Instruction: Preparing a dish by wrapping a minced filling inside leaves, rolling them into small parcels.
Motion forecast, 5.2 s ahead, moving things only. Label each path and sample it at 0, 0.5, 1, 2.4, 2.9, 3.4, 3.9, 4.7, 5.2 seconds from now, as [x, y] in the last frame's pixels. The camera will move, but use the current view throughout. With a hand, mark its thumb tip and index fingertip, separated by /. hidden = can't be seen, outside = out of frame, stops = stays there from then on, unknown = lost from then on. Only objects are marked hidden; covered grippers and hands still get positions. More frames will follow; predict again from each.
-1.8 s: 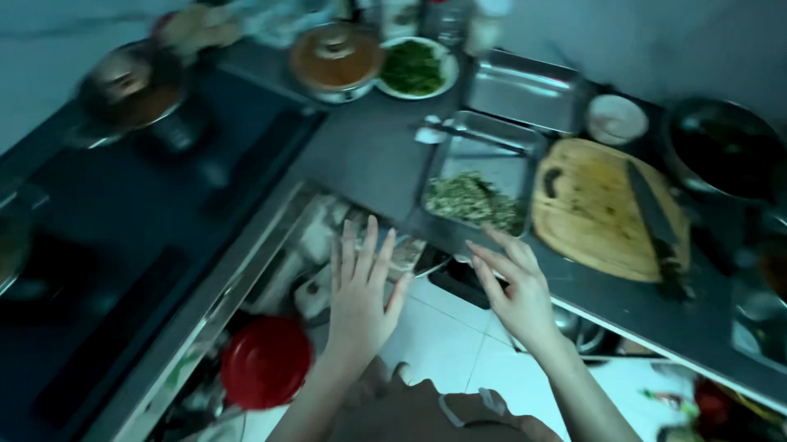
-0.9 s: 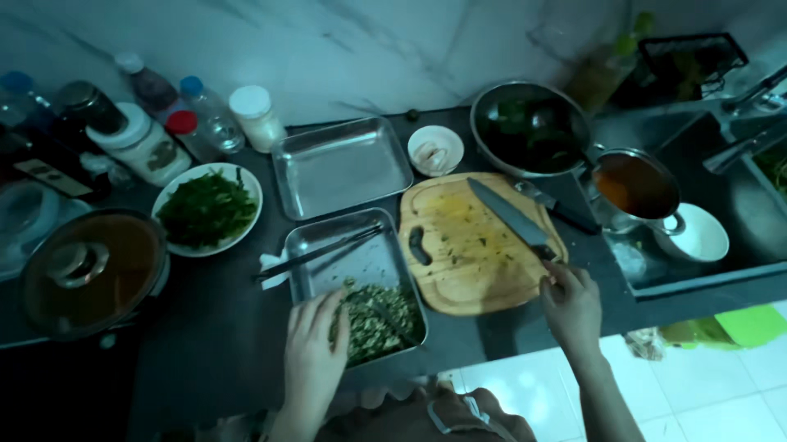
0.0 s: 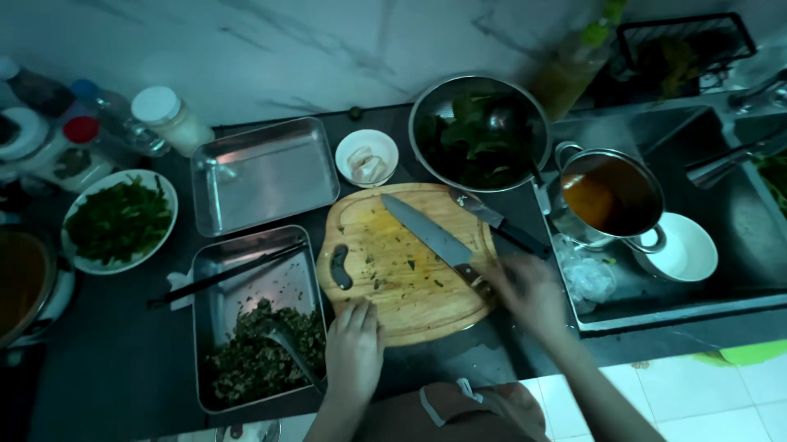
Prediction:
small black-handled knife: [502, 223] [500, 227] [484, 240] hidden hidden hidden hidden hidden hidden
wooden cutting board: [409, 263] [409, 263] [409, 264] [410, 285] stops
large green leaf: hidden hidden hidden [468, 119] [482, 108] [386, 252] [396, 293] [398, 305] [410, 306]
left hand: [382, 325]/[374, 304] [387, 337]/[369, 304] [381, 338]/[371, 305] [375, 338]/[371, 330] [376, 320]/[375, 306] [382, 265]/[360, 251] [389, 297]/[378, 276] [262, 333]/[262, 317] [280, 318]/[283, 305]
right hand: [494, 276]/[495, 264] [515, 246]/[512, 226] [501, 263]/[500, 242] [480, 146]/[489, 121] [502, 103]/[504, 97] [378, 276]/[367, 263] [395, 293]/[404, 269] [395, 311]/[414, 300] [377, 296]/[366, 284]

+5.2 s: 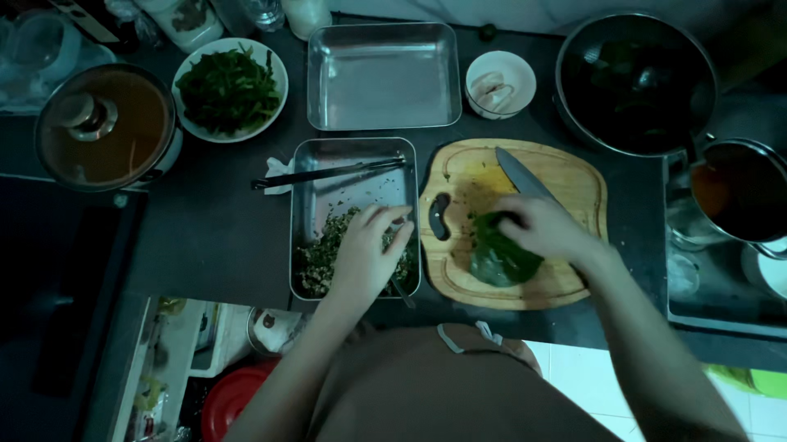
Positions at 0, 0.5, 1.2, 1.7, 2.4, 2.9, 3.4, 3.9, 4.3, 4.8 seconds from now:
large green leaf: [504, 249] [488, 233] stops
metal spoon: [398, 287] [398, 287] [369, 225] [339, 270] [315, 236] [350, 249] [387, 242] [409, 251] [419, 248] [551, 246]
spoonful of minced filling: hidden hidden hidden hidden hidden hidden hidden hidden [387, 244] [506, 231]
left hand: [411, 222]/[410, 211] [313, 245]/[306, 231] [291, 256]/[292, 250] [289, 258]/[292, 248] [291, 258]/[295, 249] [289, 257]/[292, 249] [290, 256]/[293, 250] [293, 259]/[292, 250] [286, 245]/[282, 236] [436, 243]/[441, 228]
right hand: [499, 227]/[486, 213] [437, 256]/[433, 242] [382, 235]/[389, 229] [371, 297]/[356, 284] [334, 248]/[328, 242] [372, 268]/[363, 261] [408, 250]/[411, 245] [437, 239]/[424, 246] [446, 241]/[433, 247] [596, 247]/[574, 247]

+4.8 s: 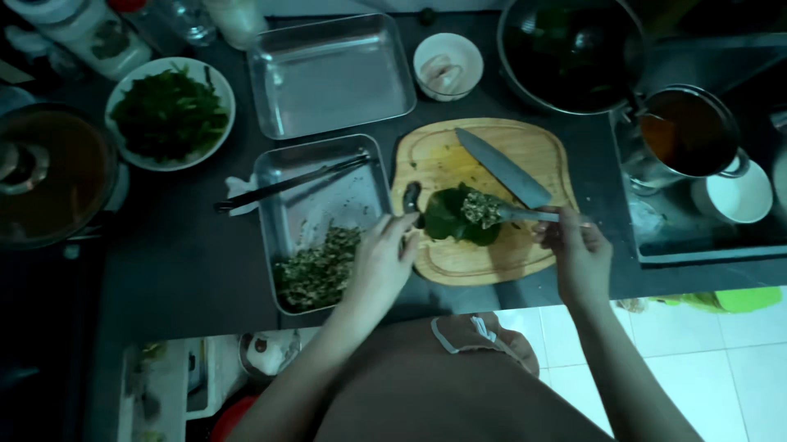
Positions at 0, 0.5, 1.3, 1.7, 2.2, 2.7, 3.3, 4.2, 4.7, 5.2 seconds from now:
large green leaf: [461, 215] [464, 212] [471, 213] [473, 215] [472, 214] [472, 214] [472, 214] [499, 218] [491, 220] [500, 214]
metal spoon: [525, 215] [515, 218] [524, 223] [531, 213] [534, 211] [506, 190] [407, 261] stops
spoonful of minced filling: [481, 209] [462, 217] [470, 218] [470, 219] [468, 225] [468, 225] [468, 225] [468, 225] [478, 230] [484, 229]
left hand: [416, 233]/[418, 217] [454, 229]/[433, 199] [460, 223]/[450, 207] [464, 231]/[458, 209] [461, 203]/[455, 200] [414, 201]/[405, 197] [423, 231]/[423, 226] [472, 248]/[488, 218] [466, 230]/[439, 217] [472, 235]/[475, 209]
right hand: [566, 207]/[547, 212] [527, 224]/[517, 219] [550, 233]/[533, 232] [566, 221]/[546, 219] [576, 217]/[556, 221] [551, 193]/[529, 191] [473, 258]/[470, 242] [514, 257]/[512, 220] [511, 236]/[524, 227] [520, 229]/[513, 216]

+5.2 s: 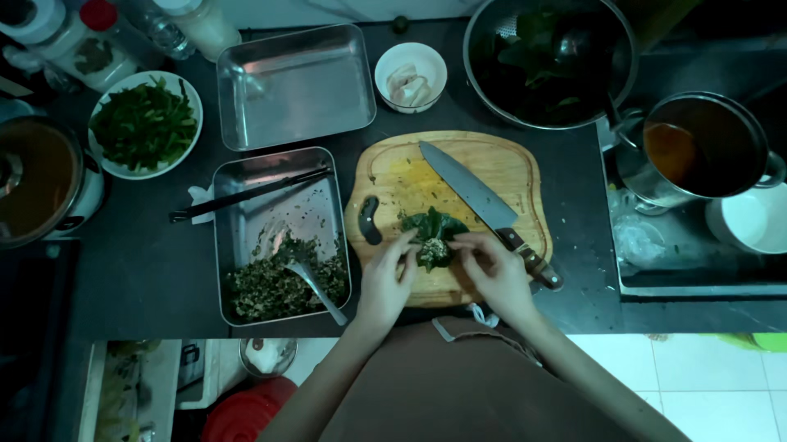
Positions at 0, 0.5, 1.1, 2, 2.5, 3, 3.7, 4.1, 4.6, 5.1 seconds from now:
left hand: [412, 256]/[416, 229] [419, 264]/[427, 253] [418, 266]/[430, 263] [423, 251]/[426, 246] [424, 243]/[431, 235] [424, 237]/[414, 222] [426, 251]/[431, 233] [426, 247]/[431, 233] [430, 232]/[430, 223] [429, 226]/[429, 221]
right hand: [458, 253]/[450, 239] [441, 262]/[439, 256] [440, 267]/[442, 255] [446, 247]/[444, 245] [442, 237]/[439, 234] [443, 233]/[440, 231] [446, 233]/[443, 229] [439, 241]/[442, 230] [440, 237]/[438, 228] [437, 235]/[440, 223]

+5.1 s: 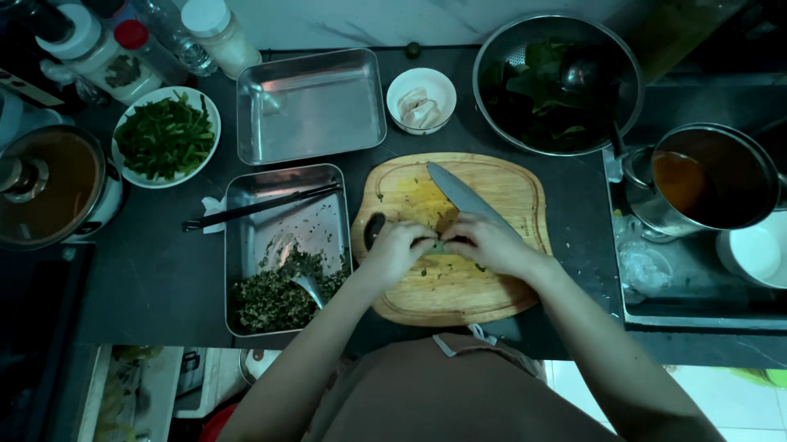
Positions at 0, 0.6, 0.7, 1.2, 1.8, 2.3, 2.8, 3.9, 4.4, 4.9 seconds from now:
left hand: [436, 243]/[436, 238] [428, 226]/[423, 220] [423, 216]/[418, 212] [441, 246]/[433, 225] [439, 250]/[435, 231] [403, 265]/[399, 265] [408, 264]/[399, 240] [429, 273]/[430, 257] [427, 279]/[449, 268] [427, 279]/[448, 272]
right hand: [443, 252]/[446, 240] [434, 236]/[439, 222] [434, 237]/[438, 225] [438, 235]/[441, 224] [441, 239]/[444, 228] [446, 276]/[449, 270] [436, 280]/[439, 270] [473, 267]/[477, 258] [469, 263]/[473, 257] [468, 263]/[489, 263]

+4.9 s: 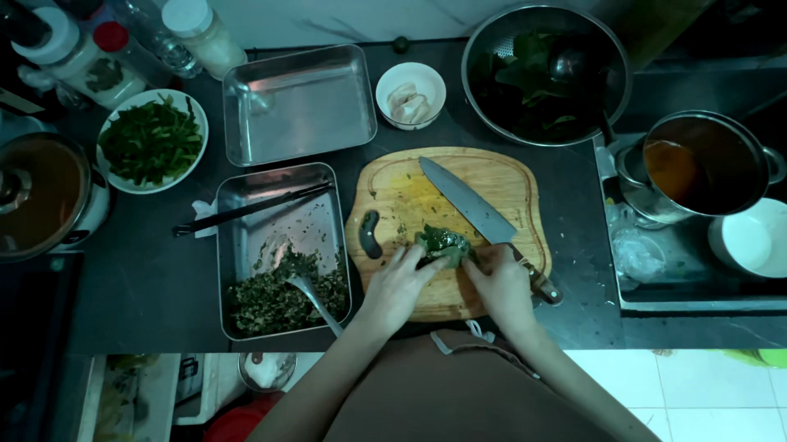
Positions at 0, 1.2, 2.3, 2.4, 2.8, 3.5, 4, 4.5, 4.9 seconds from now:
left hand: [422, 276]/[442, 269] [420, 270]/[436, 249] [415, 265]/[424, 242] [419, 262]/[421, 238] [426, 263]/[429, 256] [429, 259]/[423, 243] [432, 257]/[430, 253] stops
right hand: [462, 260]/[483, 258] [449, 267]/[447, 254] [442, 272]/[447, 266] [441, 269]/[446, 265] [441, 267]/[444, 265] [442, 262]/[443, 256] [445, 269]/[438, 246] [441, 260]/[440, 254] [439, 253]/[439, 250]

